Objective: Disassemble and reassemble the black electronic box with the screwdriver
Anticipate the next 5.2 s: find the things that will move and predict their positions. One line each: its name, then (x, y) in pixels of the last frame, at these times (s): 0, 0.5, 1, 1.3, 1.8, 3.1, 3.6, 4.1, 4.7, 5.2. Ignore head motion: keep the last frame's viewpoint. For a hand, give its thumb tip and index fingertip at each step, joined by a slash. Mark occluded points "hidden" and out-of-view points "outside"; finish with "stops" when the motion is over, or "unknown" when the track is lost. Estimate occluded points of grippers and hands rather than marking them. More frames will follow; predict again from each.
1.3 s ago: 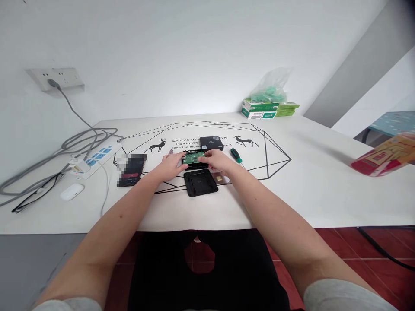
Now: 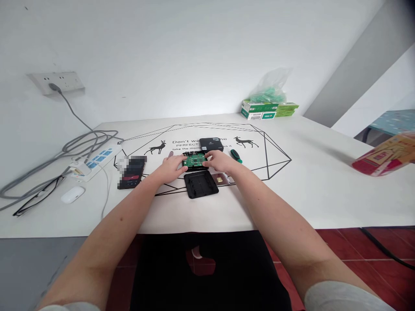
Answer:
silver metal plate with yellow pad: (220, 179) (220, 179) (220, 179) (221, 179) (219, 176) (198, 181) stops
green and black screwdriver: (236, 156) (236, 156) (236, 156) (236, 156) (236, 156) (236, 156) (236, 156) (225, 150) (213, 142) (200, 151)
left hand: (186, 167)/(188, 159) (186, 167)/(188, 160) (185, 167)/(187, 163) (188, 169)/(188, 164) (194, 188)/(196, 167) (172, 162)/(178, 160) (173, 163)/(177, 164) (174, 164)/(180, 162) (168, 161)/(176, 159) (170, 161)/(175, 159)
right hand: (202, 163)/(203, 157) (201, 167)/(205, 157) (201, 166)/(204, 158) (217, 186)/(217, 171) (223, 185)/(223, 173) (201, 193)/(202, 183) (203, 193)/(204, 186) (212, 153)/(217, 149) (208, 143)/(211, 139) (195, 158)/(195, 149)

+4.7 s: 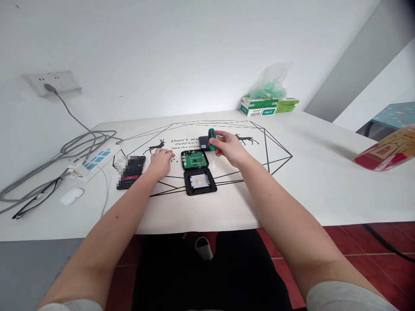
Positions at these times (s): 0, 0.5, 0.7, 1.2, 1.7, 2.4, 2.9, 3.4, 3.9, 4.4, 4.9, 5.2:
green and black screwdriver: (212, 140) (198, 149) (197, 151) (196, 152) (203, 144) (203, 143) (202, 146) (198, 144) (194, 149) stops
left hand: (167, 160)/(175, 157) (169, 160)/(175, 158) (170, 160)/(175, 159) (171, 161)/(177, 160) (178, 163)/(180, 160) (179, 160)/(181, 162) (180, 162)/(182, 165) (188, 171)/(187, 173) (190, 174)/(191, 179) (188, 177)/(190, 180) (189, 177)/(191, 180) (185, 165)/(187, 169)
right hand: (207, 140)/(210, 137) (194, 156)/(194, 148) (194, 157)/(193, 149) (194, 158)/(192, 151) (198, 149)/(200, 140) (198, 148)/(201, 139) (198, 151)/(199, 140) (196, 152)/(195, 130) (194, 155)/(188, 134) (193, 157)/(187, 137) (191, 158)/(187, 139) (196, 151)/(189, 139)

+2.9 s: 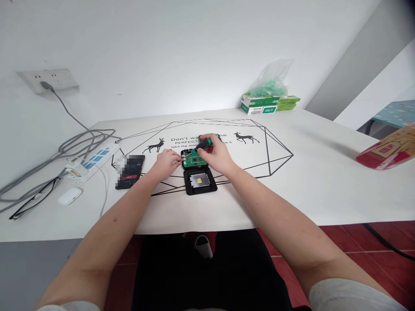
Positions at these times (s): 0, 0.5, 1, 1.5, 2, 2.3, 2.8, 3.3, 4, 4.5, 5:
green and black screwdriver: (202, 145) (199, 143) (194, 148) stops
left hand: (179, 161)/(182, 164) (188, 170)/(187, 173) (190, 173)/(191, 179) (188, 176)/(190, 179) (188, 176)/(190, 179) (185, 164)/(187, 169) (167, 159)/(172, 157) stops
right hand: (198, 150)/(199, 139) (196, 151)/(195, 129) (194, 154)/(188, 133) (193, 157)/(187, 135) (191, 157)/(186, 137) (196, 150)/(189, 138) (197, 147)/(196, 140) (193, 150)/(194, 141) (197, 146)/(195, 139) (196, 147)/(194, 139) (197, 146)/(190, 139)

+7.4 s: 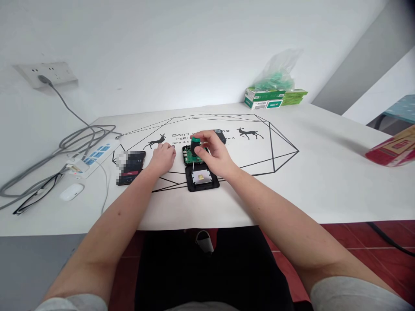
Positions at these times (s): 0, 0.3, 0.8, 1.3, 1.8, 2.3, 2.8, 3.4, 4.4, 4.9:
green and black screwdriver: (195, 149) (194, 148) (212, 132) (210, 133) (204, 136) (196, 151) (195, 154) stops
left hand: (173, 153)/(175, 153) (176, 153)/(178, 155) (186, 160)/(188, 164) (189, 163)/(189, 166) (192, 168)/(191, 171) (194, 182)/(196, 185) (191, 182)/(196, 184) (192, 179)/(197, 183) (167, 154)/(168, 151) (168, 156)/(171, 152)
right hand: (194, 148)/(194, 138) (192, 148)/(191, 139) (206, 134)/(216, 118) (205, 138)/(214, 120) (203, 142)/(206, 123) (196, 155)/(192, 139) (192, 161)/(191, 146) (197, 155)/(189, 150) (199, 150)/(190, 146) (198, 148)/(192, 143)

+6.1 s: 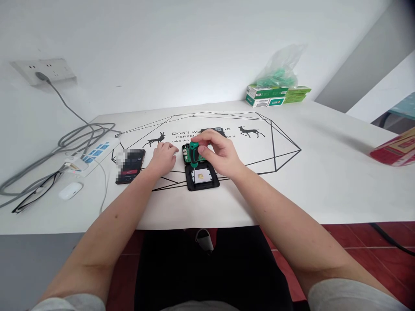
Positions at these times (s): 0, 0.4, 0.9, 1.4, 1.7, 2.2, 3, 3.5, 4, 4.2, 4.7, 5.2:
green and black screwdriver: (194, 155) (198, 155) (192, 155) (196, 153) (197, 155) (195, 154) (195, 156) (207, 135) (195, 146) (195, 147) (204, 138) (213, 135)
left hand: (174, 156)/(178, 153) (180, 156)/(183, 153) (175, 155)/(178, 154) (172, 154)/(178, 152) (172, 155)/(178, 152) (172, 155)/(178, 152) (173, 155)/(178, 154) (169, 153)/(175, 150) (169, 154)/(173, 149) (169, 154)/(174, 150) (176, 152)/(178, 149) (189, 161)/(189, 160)
right hand: (198, 147)/(191, 143) (191, 154)/(198, 144) (198, 149)/(189, 144) (198, 147)/(198, 143) (192, 153)/(196, 144) (192, 151)/(193, 142) (188, 154)/(192, 145) (204, 132)/(208, 123) (195, 148)/(196, 143) (195, 150)/(196, 145) (205, 136)/(210, 130) (215, 128)/(220, 123)

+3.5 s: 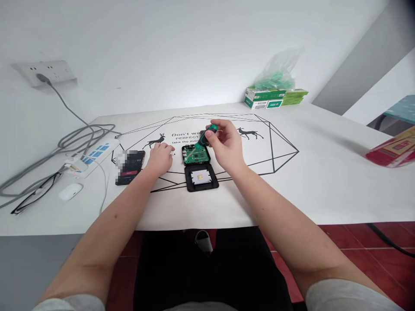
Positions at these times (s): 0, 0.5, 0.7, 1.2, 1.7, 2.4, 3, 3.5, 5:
green and black screwdriver: (206, 136) (195, 147) (194, 148) (203, 139) (213, 136) (212, 136) (209, 137) (211, 137) (206, 146)
left hand: (169, 155)/(174, 151) (169, 155)/(172, 151) (169, 156)/(174, 151) (176, 153)/(178, 150) (188, 162)/(188, 161) (189, 160)/(188, 163) (189, 161)/(188, 166) (193, 173)/(194, 165) (196, 188)/(189, 174)
right hand: (203, 134)/(208, 125) (194, 149)/(195, 145) (194, 151)/(195, 146) (204, 137)/(209, 131) (214, 130)/(219, 125) (214, 129)/(219, 125) (208, 133)/(213, 124) (204, 140)/(203, 123) (200, 149)/(197, 136)

